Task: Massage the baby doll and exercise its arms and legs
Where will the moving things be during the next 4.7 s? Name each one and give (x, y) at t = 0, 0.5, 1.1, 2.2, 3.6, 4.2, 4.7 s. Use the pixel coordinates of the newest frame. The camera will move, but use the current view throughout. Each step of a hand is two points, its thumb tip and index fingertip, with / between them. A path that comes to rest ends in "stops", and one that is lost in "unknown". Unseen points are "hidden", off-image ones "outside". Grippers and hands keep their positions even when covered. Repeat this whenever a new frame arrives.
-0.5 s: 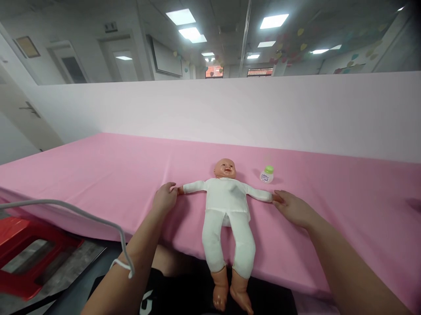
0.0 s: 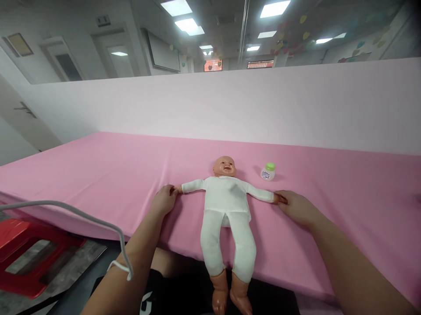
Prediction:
left hand: (177, 189)/(176, 191) (206, 210)/(209, 196) (220, 225)/(233, 209) (232, 225)/(235, 196) (215, 190)/(210, 179) (213, 198)/(212, 182) (230, 237)/(242, 223)
right hand: (280, 204)/(272, 199) (259, 211)/(251, 196) (233, 223)/(223, 199) (234, 216)/(234, 185) (230, 214)/(222, 193) (239, 201)/(236, 182) (236, 207)/(236, 181)

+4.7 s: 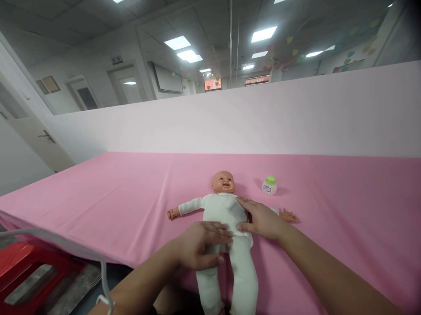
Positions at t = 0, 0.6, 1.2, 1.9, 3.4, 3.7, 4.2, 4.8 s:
left hand: (227, 267)/(241, 248) (219, 208)/(222, 197) (214, 206)/(216, 197) (211, 210)/(213, 198) (209, 202)/(211, 198) (209, 203)/(212, 198) (209, 203)/(212, 199) (196, 200)/(196, 190)
right hand: (237, 227)/(236, 197) (236, 228)/(234, 198) (226, 257)/(212, 240) (237, 211)/(240, 205) (222, 258)/(206, 239) (223, 227)/(218, 208) (237, 210)/(238, 200) (258, 206)/(261, 195)

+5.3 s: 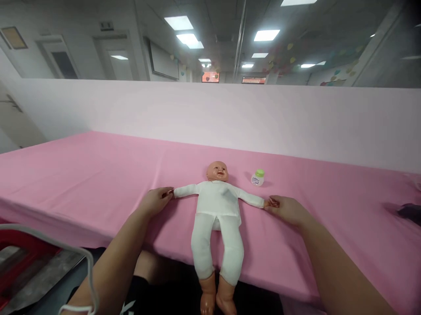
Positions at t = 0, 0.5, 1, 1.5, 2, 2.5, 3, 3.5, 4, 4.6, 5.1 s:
left hand: (172, 196)/(175, 193) (169, 200)/(172, 197) (172, 191)/(170, 186) (176, 189)/(173, 186) (174, 187)/(173, 188) (177, 188)/(173, 187) (172, 189)/(172, 187) (177, 188)/(174, 189) (175, 190)/(173, 187) (176, 186)/(173, 191) (176, 192)/(173, 187)
right hand: (265, 208)/(271, 211) (266, 210)/(269, 207) (264, 205)/(274, 208) (268, 199)/(267, 198) (268, 195)/(265, 199) (268, 195)/(266, 195) (268, 193)/(266, 192) (269, 192)/(266, 193) (270, 193)/(268, 190) (272, 190)/(268, 194) (270, 193)/(268, 190)

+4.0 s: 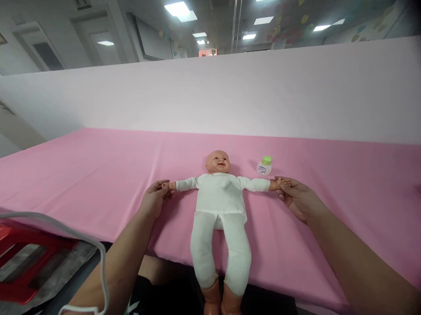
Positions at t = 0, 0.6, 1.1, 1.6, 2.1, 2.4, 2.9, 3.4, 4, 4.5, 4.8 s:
right hand: (280, 183)/(277, 179) (282, 180)/(277, 184) (280, 183)/(277, 179) (281, 181)/(279, 183) (281, 183)/(279, 178) (280, 183)/(279, 181) (284, 179)/(280, 180) (279, 184)/(280, 183) (282, 179)/(277, 181) (271, 191)/(271, 187) (275, 186)/(276, 184)

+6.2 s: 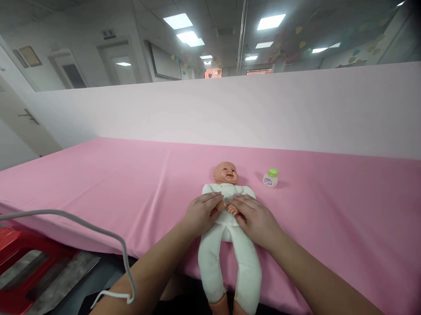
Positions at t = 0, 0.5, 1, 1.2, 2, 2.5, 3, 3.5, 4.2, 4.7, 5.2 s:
left hand: (222, 209)/(225, 198) (178, 184)/(179, 186) (175, 184)/(176, 186) (180, 179)/(182, 180) (210, 194)/(209, 186) (176, 188)/(177, 188) (186, 183)/(189, 181) (224, 216)/(233, 206) (178, 186)/(180, 188) (177, 185)/(179, 185) (221, 209)/(225, 199)
right hand: (239, 213)/(228, 202) (279, 186)/(281, 188) unknown

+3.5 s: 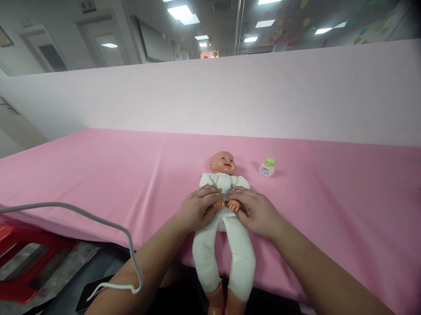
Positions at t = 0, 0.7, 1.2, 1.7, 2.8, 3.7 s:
left hand: (218, 207)/(227, 197) (171, 178)/(173, 180) (169, 177)/(171, 177) (215, 200)/(219, 190) (181, 176)/(180, 175) (202, 187)/(201, 179)
right hand: (239, 207)/(226, 199) (274, 177)/(276, 179) (278, 173)/(279, 175) (234, 202)/(228, 191) (270, 174)/(268, 174) (245, 191)/(243, 182)

